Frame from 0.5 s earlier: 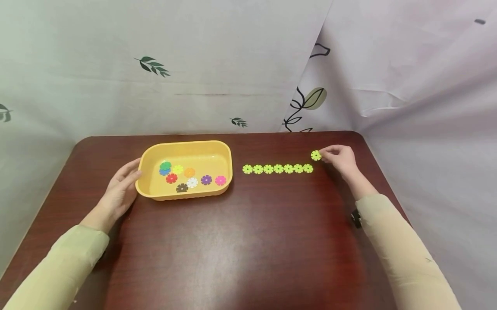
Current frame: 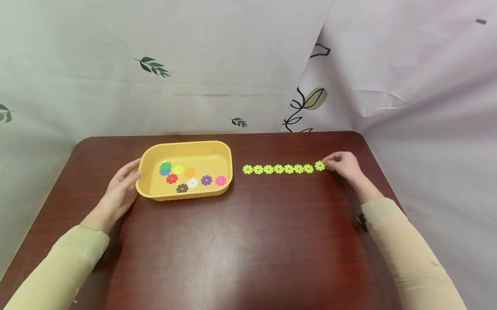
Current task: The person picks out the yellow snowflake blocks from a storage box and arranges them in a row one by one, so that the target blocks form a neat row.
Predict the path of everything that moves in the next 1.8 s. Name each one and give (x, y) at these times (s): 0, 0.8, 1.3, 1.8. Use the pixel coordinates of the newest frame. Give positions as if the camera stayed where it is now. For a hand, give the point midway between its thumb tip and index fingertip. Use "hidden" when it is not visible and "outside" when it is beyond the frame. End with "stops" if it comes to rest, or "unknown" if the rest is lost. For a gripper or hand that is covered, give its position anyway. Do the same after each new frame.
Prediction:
right hand: (323, 162) (321, 164) (317, 159) (297, 148)

